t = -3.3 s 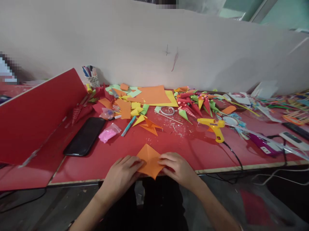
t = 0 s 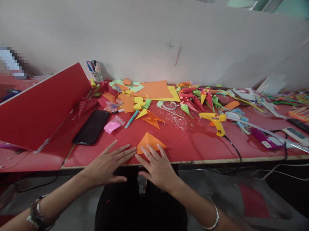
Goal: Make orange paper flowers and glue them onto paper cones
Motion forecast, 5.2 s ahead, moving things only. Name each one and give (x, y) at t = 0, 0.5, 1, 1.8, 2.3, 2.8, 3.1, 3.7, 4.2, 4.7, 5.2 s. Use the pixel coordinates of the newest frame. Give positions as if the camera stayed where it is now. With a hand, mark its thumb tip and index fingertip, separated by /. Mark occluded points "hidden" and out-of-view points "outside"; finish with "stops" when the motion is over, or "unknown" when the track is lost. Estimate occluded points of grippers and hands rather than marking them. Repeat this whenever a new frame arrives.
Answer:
orange folded paper: (149, 142) (150, 145) (147, 138) (147, 143) (151, 137) (150, 106) (154, 101) (153, 103) (154, 107) (153, 106) (153, 109)
left hand: (126, 180)/(137, 154) (126, 180)/(137, 154) (138, 157)/(136, 137) (145, 162)/(147, 143) (140, 140)/(144, 139) (144, 112)/(141, 114) (148, 106)/(142, 100) (151, 108)/(150, 115) (152, 111)/(150, 114) (152, 113)/(149, 116) (152, 114)/(152, 111)
right hand: (141, 171)/(138, 154) (163, 164)/(161, 149) (164, 150)/(168, 134) (158, 142)/(156, 140) (164, 132)/(165, 132) (159, 109)/(161, 104) (157, 105)/(155, 104) (156, 109)/(154, 110) (153, 112)/(152, 116) (155, 112)/(153, 112) (153, 114)/(151, 113)

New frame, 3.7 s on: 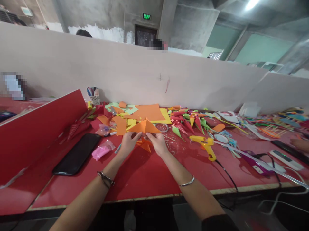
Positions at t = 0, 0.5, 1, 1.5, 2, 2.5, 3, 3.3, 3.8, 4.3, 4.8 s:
orange folded paper: (145, 127) (146, 131) (145, 130) (145, 133) (144, 134) (143, 133) (141, 132) (140, 132) (141, 131) (141, 132) (141, 138)
left hand: (143, 133)/(142, 139) (143, 136)/(142, 138) (144, 137)/(141, 140) (143, 138)/(144, 136) (138, 132)/(144, 138) (146, 136)/(145, 141) (143, 134)/(141, 146) (143, 134)/(140, 146) (142, 133)/(141, 146) (144, 135)/(143, 147) (135, 129)/(139, 133)
right hand: (147, 133)/(145, 134) (145, 137)/(144, 140) (146, 137)/(145, 136) (145, 138)/(143, 137) (146, 137)/(145, 133) (145, 137)/(144, 136) (144, 137)/(145, 139) (143, 138)/(143, 145) (145, 137)/(145, 141) (146, 136)/(145, 145) (145, 141)/(149, 148)

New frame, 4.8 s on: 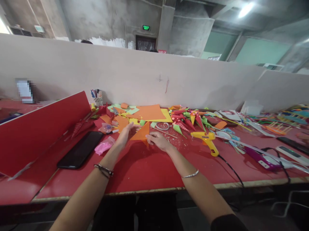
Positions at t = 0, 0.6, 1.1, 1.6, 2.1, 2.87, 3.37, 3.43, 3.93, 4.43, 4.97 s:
orange folded paper: (142, 133) (144, 131) (146, 137) (148, 139) (140, 133) (140, 133) (143, 136) (143, 136) (141, 135) (139, 135) (141, 132)
left hand: (136, 124)/(140, 129) (146, 133)/(144, 139) (149, 138)/(143, 142) (148, 136)/(144, 144) (139, 128)/(141, 134) (140, 128)/(140, 135) (144, 131)/(141, 139) (145, 132)/(140, 139) (141, 129)/(141, 135) (138, 128)/(141, 130) (142, 130)/(142, 134)
right hand: (146, 135)/(150, 143) (146, 133)/(148, 139) (148, 130)/(153, 137) (153, 127)/(154, 133) (144, 137)/(142, 132) (145, 134)/(144, 133) (147, 132)/(149, 131) (147, 132)/(148, 131) (149, 134)/(144, 132) (145, 136)/(143, 132) (146, 133)/(145, 132)

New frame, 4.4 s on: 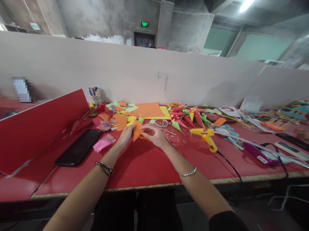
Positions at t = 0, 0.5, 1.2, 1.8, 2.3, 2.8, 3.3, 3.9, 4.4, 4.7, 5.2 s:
orange folded paper: (137, 132) (140, 129) (141, 129) (140, 128) (139, 130) (139, 131) (139, 133) (142, 128) (143, 124) stops
left hand: (137, 125)/(139, 127) (140, 127)/(140, 131) (140, 127)/(140, 135) (145, 130)/(143, 133) (144, 129)/(141, 130) (143, 128)/(140, 131) (141, 126)/(138, 132) (146, 131)/(140, 140) (144, 128)/(144, 136) (143, 127)/(144, 134) (142, 127)/(144, 134)
right hand: (143, 133)/(141, 129) (145, 129)/(143, 129) (146, 128)/(147, 129) (146, 129)/(145, 128) (144, 131)/(143, 134) (143, 132)/(142, 137) (141, 134)/(143, 141) (145, 128)/(146, 135) (146, 126)/(148, 134) stops

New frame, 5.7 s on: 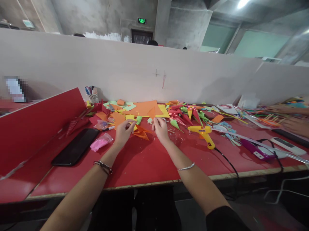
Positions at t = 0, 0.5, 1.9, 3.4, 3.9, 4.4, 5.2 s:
orange folded paper: (153, 112) (148, 127) hidden hidden hidden hidden (147, 124)
orange folded paper: (141, 133) (139, 133) (140, 131) (139, 132) (138, 127) stops
left hand: (136, 123)/(137, 124) (132, 123)/(134, 123) (139, 125)/(139, 125) (142, 127)/(140, 132) (137, 125)/(140, 131) (139, 127)/(140, 136) (141, 129)/(137, 135)
right hand: (154, 118)/(151, 124) (150, 132)/(146, 124) (144, 127)/(140, 126) (142, 128)/(140, 132) (143, 130)/(140, 128) (144, 127)/(146, 128) (142, 129)/(144, 135)

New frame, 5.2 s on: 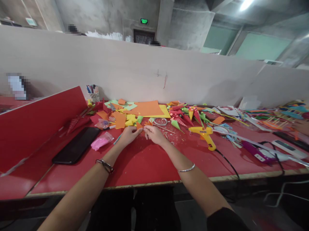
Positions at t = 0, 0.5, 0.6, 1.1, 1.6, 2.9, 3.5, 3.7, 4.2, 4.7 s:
orange folded paper: (149, 124) (149, 124) (149, 124) (149, 124) (147, 125) (143, 124) (142, 125) (140, 124) (137, 136) (137, 147)
orange folded paper: (140, 127) (137, 131) (138, 131) (136, 125) (139, 127) (134, 124) (137, 124) (138, 125) (135, 135) (135, 146)
left hand: (143, 129)/(138, 135) (138, 124)/(135, 129) (138, 123)/(136, 127) (138, 124)/(135, 132) (138, 127)/(134, 135) (136, 125)/(136, 127) (140, 125)/(142, 128) (140, 127)/(141, 131) (136, 134)/(136, 130) (133, 144)/(134, 144)
right hand: (143, 129)/(145, 135) (141, 130)/(144, 137) (142, 129)/(145, 136) (162, 117)/(157, 121) (151, 132)/(146, 127) (148, 127)/(146, 126) (145, 128)/(144, 126) (143, 130)/(143, 136) (140, 137)/(144, 142) (162, 129)/(160, 126)

